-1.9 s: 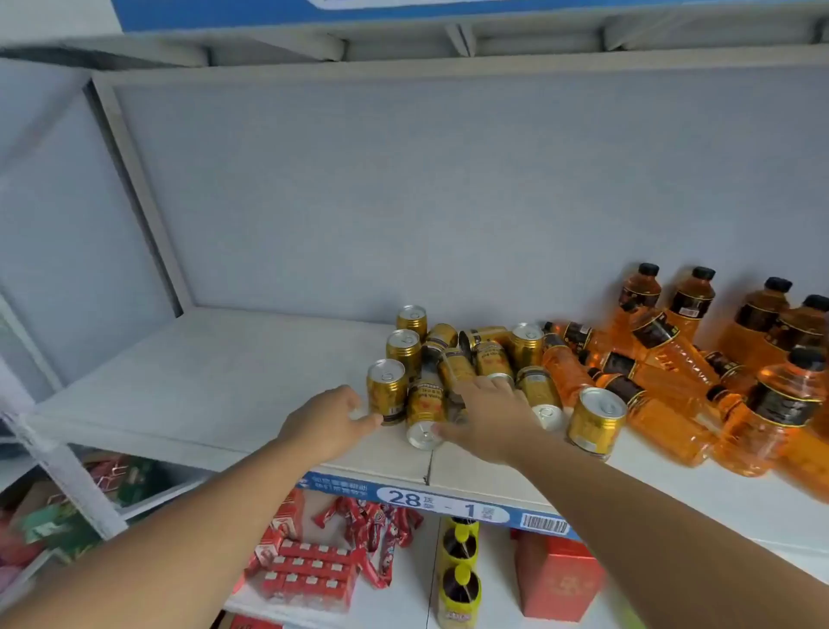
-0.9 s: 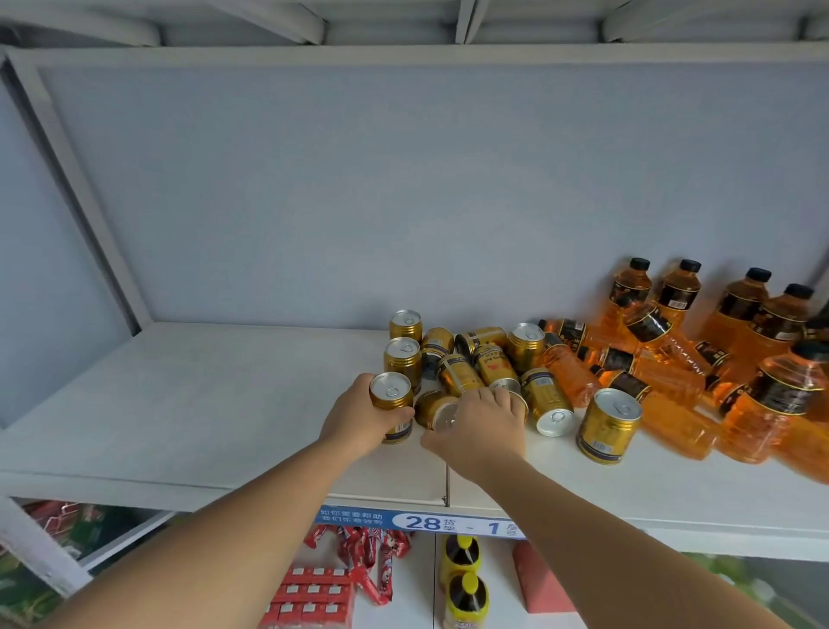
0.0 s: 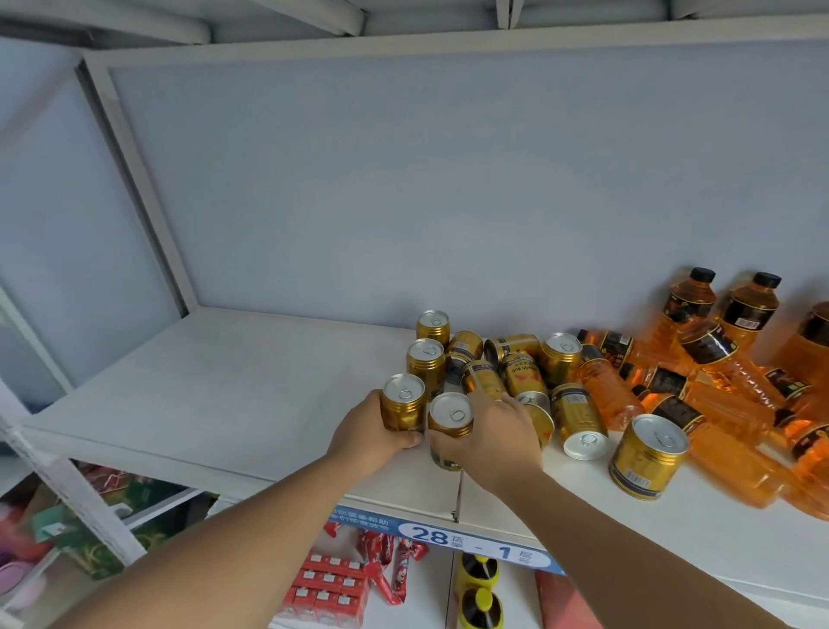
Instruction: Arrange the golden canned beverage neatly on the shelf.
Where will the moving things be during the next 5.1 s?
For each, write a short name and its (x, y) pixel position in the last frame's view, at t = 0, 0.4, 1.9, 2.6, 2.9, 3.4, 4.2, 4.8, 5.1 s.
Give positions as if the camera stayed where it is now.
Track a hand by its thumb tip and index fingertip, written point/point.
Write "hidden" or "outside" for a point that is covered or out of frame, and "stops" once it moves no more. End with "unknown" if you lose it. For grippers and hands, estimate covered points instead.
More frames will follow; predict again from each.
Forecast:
golden can: (403, 403) (343, 372) (203, 309) stops
golden can: (449, 427) (403, 381) (228, 307) (241, 307) stops
golden can: (538, 421) (538, 421) (538, 421) (538, 421) (538, 421) (538, 421) (526, 438) (531, 441) (538, 433)
left hand: (428, 435)/(405, 397) (364, 401)/(344, 375) (211, 323)/(202, 306) (215, 324)/(206, 311) (202, 333)/(191, 322) (301, 372)/(295, 367) (419, 401)/(409, 384) (441, 369)/(430, 349) (435, 368)/(428, 352)
right hand: (428, 427)/(458, 412) (378, 380)/(408, 368) (212, 302)/(237, 296) (229, 317)/(258, 312) (239, 325)/(273, 314) (328, 382)/(356, 370) (494, 423)/(551, 432) (491, 417)/(519, 454) (500, 423)/(515, 452)

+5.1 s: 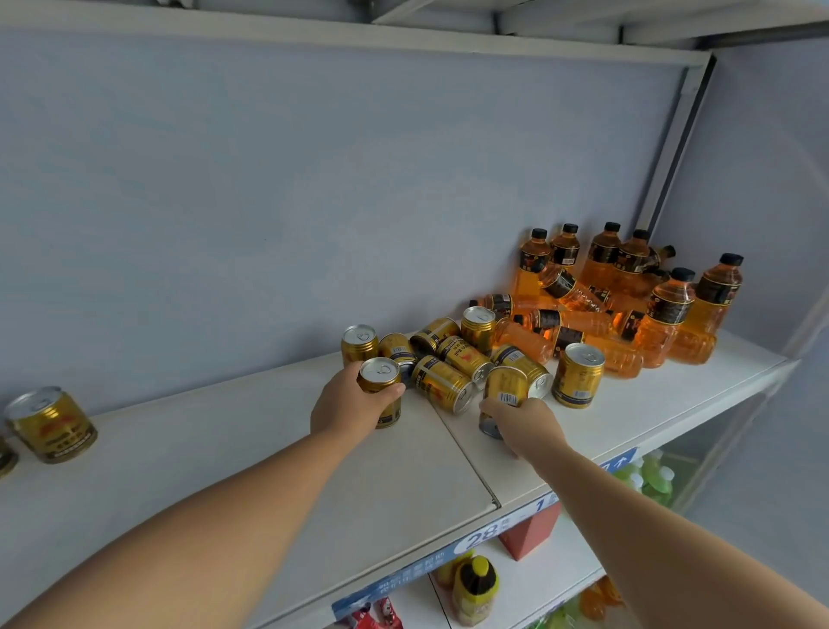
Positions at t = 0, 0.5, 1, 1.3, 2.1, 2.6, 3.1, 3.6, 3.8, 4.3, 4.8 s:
golden can: (381, 390) (334, 412) (175, 452) (136, 428) (149, 401) (152, 403) (144, 402) stops
golden can: (503, 397) (432, 389) (265, 427) (216, 408) (197, 383) stops
left hand: (403, 382)/(380, 369) (359, 400)/(330, 389) (188, 431)/(158, 431) (142, 409)/(117, 405) (153, 385)/(131, 383) (155, 394)/(129, 382) (152, 413)/(135, 425) (260, 415)/(239, 419) (318, 411)/(297, 413) (423, 422)/(403, 404) (476, 442)/(459, 415)
right hand: (484, 403)/(501, 421) (403, 424)/(439, 385) (236, 467)/(275, 429) (187, 443)/(228, 410) (178, 414)/(206, 385) (185, 414)/(208, 387) (208, 424)/(241, 383) (302, 432)/(316, 398) (352, 423)/(365, 393) (467, 415)/(481, 390) (546, 433)/(567, 413)

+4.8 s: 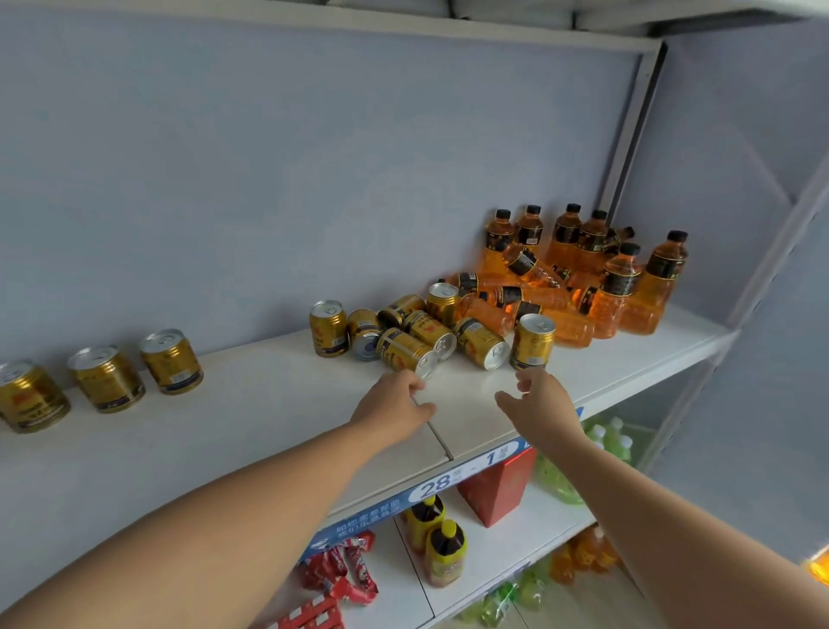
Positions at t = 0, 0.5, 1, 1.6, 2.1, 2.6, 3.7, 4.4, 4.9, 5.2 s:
golden can: (482, 342) (482, 342) (488, 354) (496, 338) (459, 319) (286, 352) outside outside outside outside
golden can: (532, 342) (532, 342) (532, 342) (542, 337) (518, 307) (364, 319) (9, 440) (12, 445) (20, 443) (19, 444)
left hand: (434, 403)/(420, 381) (488, 371)/(467, 339) (472, 358)/(503, 327) (505, 356)/(498, 311) (495, 310)/(457, 295) (315, 335)/(282, 320) outside outside outside outside
right hand: (497, 393)/(518, 375) (537, 366)/(560, 349) (521, 369)/(537, 338) (526, 357)/(539, 338) (498, 332)/(518, 310) (344, 354)/(369, 330) outside/(27, 437) outside/(32, 428) outside/(41, 429) outside/(58, 428)

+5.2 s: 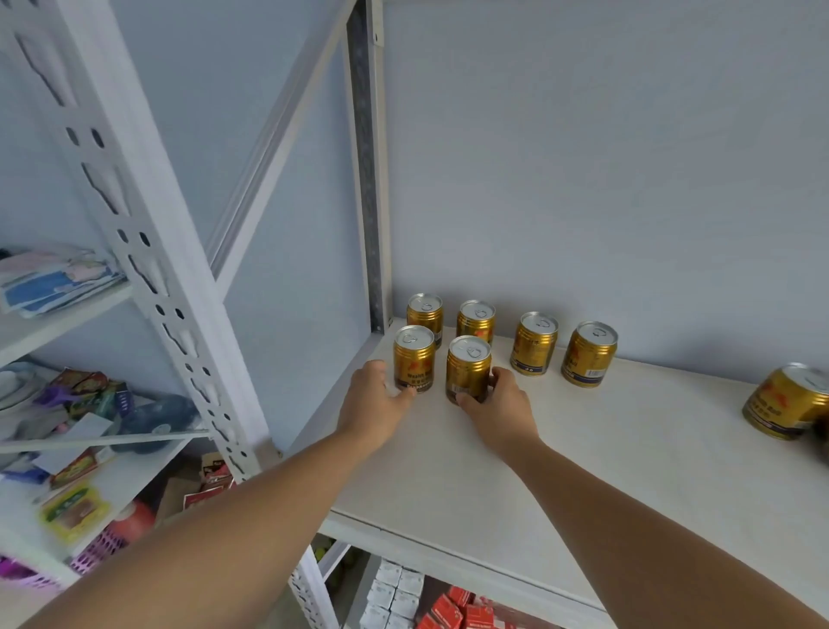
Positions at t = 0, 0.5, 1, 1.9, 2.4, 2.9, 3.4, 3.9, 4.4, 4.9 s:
golden can: (785, 401) (785, 401) (785, 401) (791, 399) (789, 393) (762, 378) (666, 425) (559, 396) (543, 384) (542, 383)
golden can: outside outside outside outside outside outside (737, 412) (628, 399) (608, 400) (600, 396)
left hand: (413, 389)/(389, 368) (550, 453)/(535, 436) outside/(802, 535) (823, 402)/(774, 356) outside/(791, 372) (811, 376)/(764, 352) (723, 421)/(661, 390) (589, 386)/(567, 373) (568, 386)/(532, 349) (567, 390)/(534, 355)
right hand: (459, 393)/(491, 369) (603, 453)/(621, 437) outside outside outside (828, 384)/outside (704, 442)/(731, 407) (591, 423)/(630, 390) (578, 421)/(614, 391) (570, 424)/(607, 391)

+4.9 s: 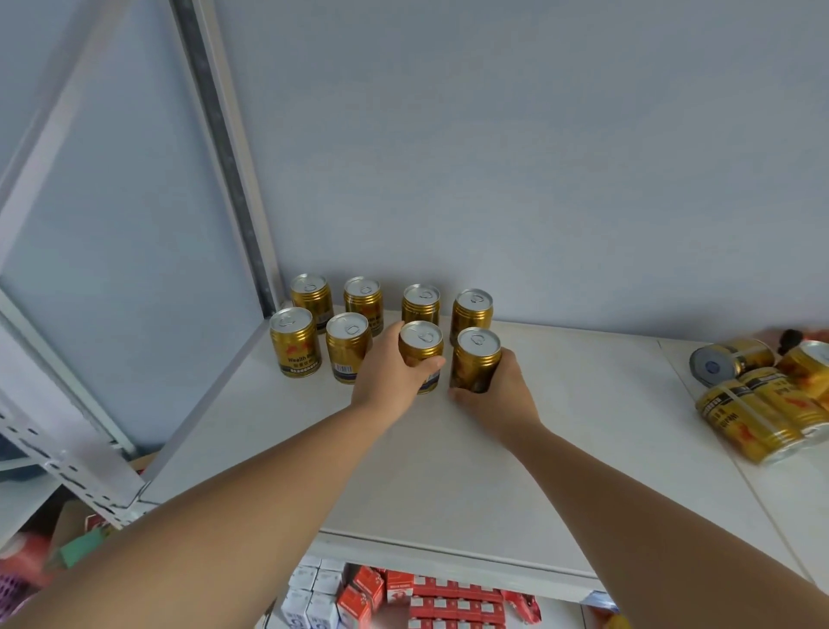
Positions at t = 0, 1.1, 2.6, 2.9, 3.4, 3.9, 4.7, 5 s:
golden can: (747, 421) (747, 421) (726, 402) (698, 392) (560, 414) (350, 410) (278, 397) (276, 396)
golden can: (789, 402) (789, 402) outside (828, 418) (670, 429) (463, 428) (328, 408) (329, 405)
left hand: (442, 357)/(414, 326) (695, 448)/(683, 454) (724, 434)/(701, 391) (743, 432)/(691, 406) (610, 450)/(556, 422) (384, 441)/(347, 421) (297, 426)/(265, 408) (295, 423)/(261, 405)
right hand: (450, 389)/(485, 354) (765, 504)/(773, 479) (811, 421)/outside (803, 413)/outside (656, 426)/(668, 389) (437, 427)/(459, 398) (298, 413)/(337, 371) (299, 419)/(341, 372)

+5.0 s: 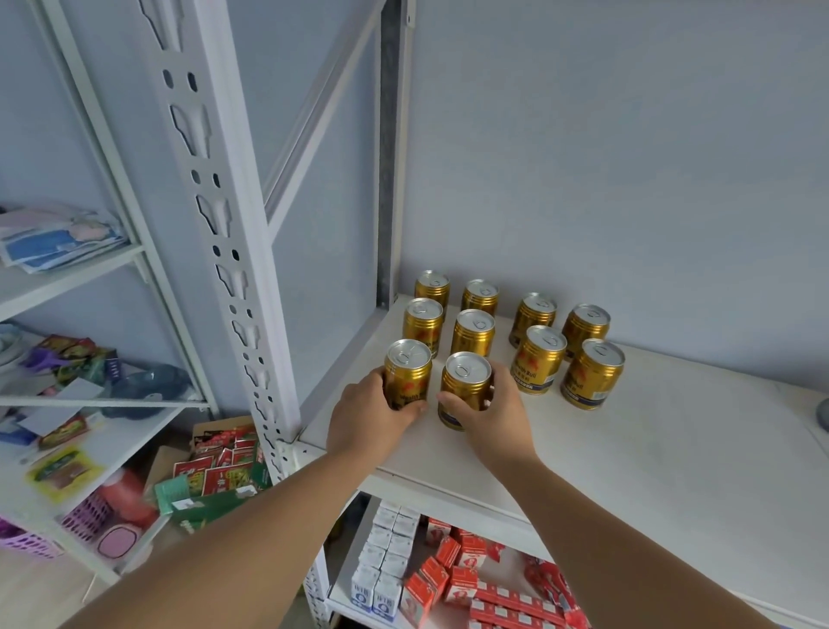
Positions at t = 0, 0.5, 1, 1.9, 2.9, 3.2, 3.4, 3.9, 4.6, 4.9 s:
golden can: outside outside outside outside outside outside outside (739, 403) (539, 410) (536, 410)
golden can: outside outside outside outside outside outside outside outside (626, 436) (612, 431)
left hand: (428, 398)/(394, 378) (426, 398)/(382, 366) (509, 463)/(501, 461) outside/(828, 501) outside outside outside/(827, 384) (786, 434)/(722, 396) (576, 445)/(521, 407) (571, 444)/(516, 400)
right hand: (440, 393)/(475, 358) (442, 413)/(471, 375) (619, 481)/(625, 455) outside outside outside outside (825, 424)/outside (614, 434)/(642, 402) (600, 437)/(623, 397)

